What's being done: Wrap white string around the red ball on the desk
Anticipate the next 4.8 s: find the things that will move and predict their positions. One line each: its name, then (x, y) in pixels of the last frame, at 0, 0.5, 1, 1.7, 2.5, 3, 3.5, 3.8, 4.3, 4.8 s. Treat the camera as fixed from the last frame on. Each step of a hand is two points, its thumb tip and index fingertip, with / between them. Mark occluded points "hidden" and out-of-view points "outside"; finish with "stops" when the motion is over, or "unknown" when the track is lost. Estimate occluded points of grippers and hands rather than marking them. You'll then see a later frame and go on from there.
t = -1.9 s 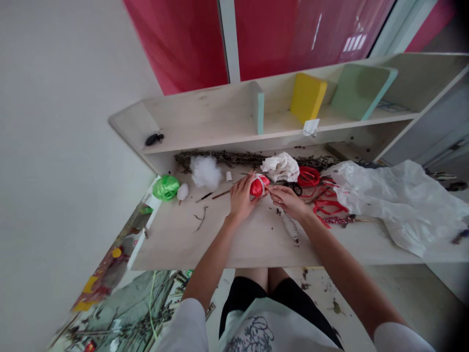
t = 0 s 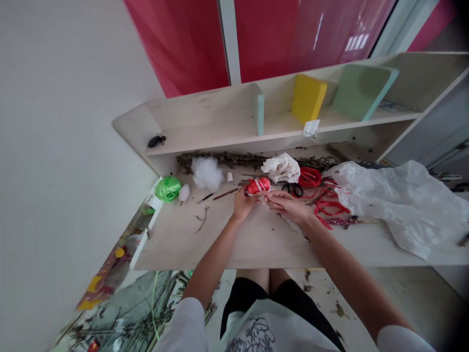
red ball: (259, 187) (265, 192) (268, 193) (261, 188) (255, 187) (235, 182) (260, 194) (266, 196) (263, 194) (259, 189)
spool of white string: (293, 224) (295, 225) (295, 225) (295, 225) (296, 225) (274, 216) (275, 221) (277, 223) (282, 223) (287, 224)
left hand: (262, 190)/(256, 188) (265, 194)/(262, 193) (262, 187)/(266, 188) (251, 177)/(263, 184) (252, 179)/(256, 182) (218, 176)/(241, 175) (259, 188)/(258, 185) (271, 209)/(268, 187) (269, 203)/(262, 181) (263, 197)/(252, 184)
right hand: (268, 195)/(266, 204) (271, 196)/(271, 205) (267, 203)/(268, 213) (263, 201)/(265, 208) (259, 198)/(266, 208) (264, 194)/(266, 203) (275, 183)/(278, 190) (276, 182)/(275, 188) (272, 185)/(277, 194) (269, 189)/(270, 197)

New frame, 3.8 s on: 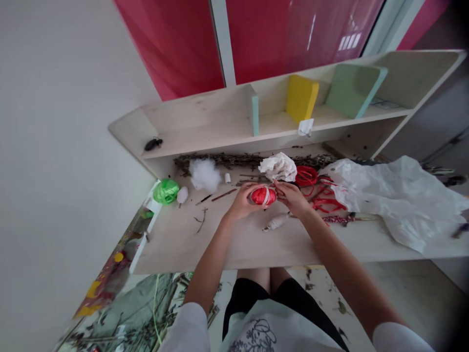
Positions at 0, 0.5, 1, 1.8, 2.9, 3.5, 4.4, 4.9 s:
red ball: (263, 196) (260, 194) (257, 190) (252, 186) hidden (248, 186) (258, 188) (254, 186)
spool of white string: (276, 223) (280, 223) (285, 223) (277, 218) (277, 216) (277, 213) (278, 210) hidden
left hand: (268, 209)/(266, 187) (266, 203)/(259, 181) (261, 197)/(250, 185) (259, 192)/(251, 181) unknown
right hand: (273, 182)/(272, 187) (269, 185)/(274, 194) (266, 189)/(267, 197) (266, 190)/(264, 199) (258, 195)/(261, 205) (260, 193)/(263, 199) (266, 188)/(271, 199) (268, 187)/(274, 196)

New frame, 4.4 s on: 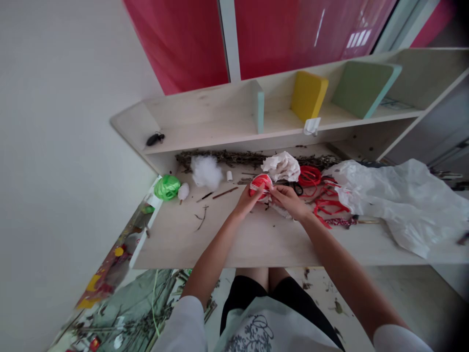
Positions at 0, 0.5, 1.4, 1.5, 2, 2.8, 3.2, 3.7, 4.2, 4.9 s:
left hand: (265, 184)/(265, 184) (243, 174)/(259, 179) (243, 175)/(258, 182) (246, 177)/(255, 183) (264, 186)/(260, 178) (258, 180)/(261, 182) (242, 175)/(250, 173) (237, 175)/(253, 177) (239, 174)/(255, 177) (250, 177)/(260, 181)

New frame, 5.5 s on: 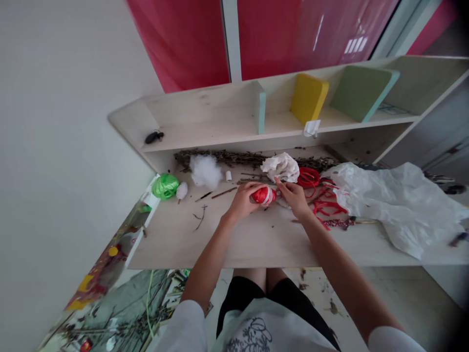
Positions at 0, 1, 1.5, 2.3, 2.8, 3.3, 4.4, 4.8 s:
red ball: (262, 196) (259, 190) (249, 183) (244, 181) (245, 183) (264, 197) (255, 186) (253, 183)
spool of white string: (282, 201) (278, 208) (274, 210) (267, 213) hidden hidden hidden (268, 198)
left hand: (269, 206)/(268, 186) (261, 197)/(255, 180) (257, 185)/(248, 182) (228, 172)/(243, 173) (234, 173)/(247, 175) (268, 210)/(269, 188) (265, 193)/(252, 177) (260, 185)/(252, 176)
right hand: (276, 180)/(280, 192) (265, 189)/(270, 201) (262, 192)/(263, 202) (259, 196)/(263, 205) (275, 183)/(275, 193) (277, 179)/(277, 187) (272, 186)/(272, 193) (273, 185)/(270, 191)

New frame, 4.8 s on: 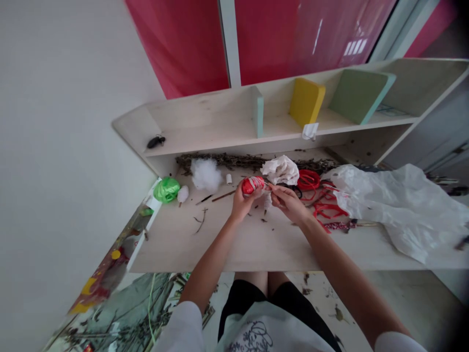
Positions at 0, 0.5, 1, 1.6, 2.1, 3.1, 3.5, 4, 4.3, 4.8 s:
red ball: (253, 186) (251, 186) (249, 187) (250, 187) (242, 186) (254, 200) (259, 197) (256, 189) (250, 185) (247, 183)
spool of white string: (267, 201) hidden hidden hidden hidden hidden hidden hidden (261, 213) (262, 218)
left hand: (260, 188)/(251, 179) (247, 179)/(250, 184) (235, 177)/(250, 180) (236, 179)/(251, 182) (230, 179)/(248, 180) (247, 177)/(257, 190) (262, 199)/(259, 189) (263, 197)/(255, 180) (258, 191)/(246, 177) (250, 183)/(243, 178)
right hand: (272, 188)/(269, 194) (260, 199)/(258, 206) (259, 197)/(260, 204) (255, 202)/(257, 206) (261, 195)/(265, 204) (279, 181)/(281, 188) (281, 181)/(278, 182) (269, 192)/(267, 197) (268, 192)/(267, 200) (260, 198)/(257, 205)

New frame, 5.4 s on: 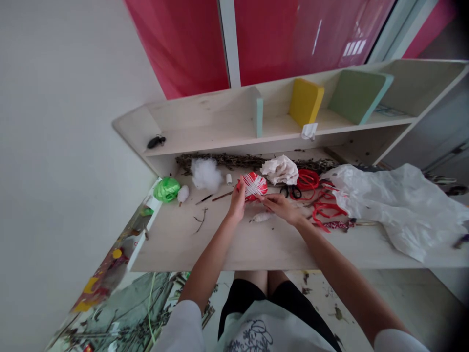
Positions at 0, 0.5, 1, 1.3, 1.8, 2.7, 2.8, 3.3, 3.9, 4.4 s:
red ball: (253, 186) (245, 183) (241, 184) (241, 184) (241, 185) (241, 185) (241, 185) (241, 185) (247, 190) (262, 200)
spool of white string: (262, 216) (286, 224) (280, 215) stops
left hand: (243, 177)/(250, 182) (228, 177)/(243, 176) (227, 180)/(247, 181) (228, 179)/(247, 182) (228, 178)/(248, 182) (228, 179)/(247, 182) (228, 179)/(246, 182) (228, 178)/(244, 180) (233, 175)/(250, 177) (262, 191)/(260, 192)
right hand: (259, 197)/(259, 208) (265, 189)/(266, 201) (276, 181)/(282, 196) (277, 181)/(280, 192) (277, 181)/(279, 191) (276, 182)/(276, 187) (276, 182)/(277, 188) (277, 181)/(281, 192) (280, 177)/(279, 189) (277, 179)/(274, 186)

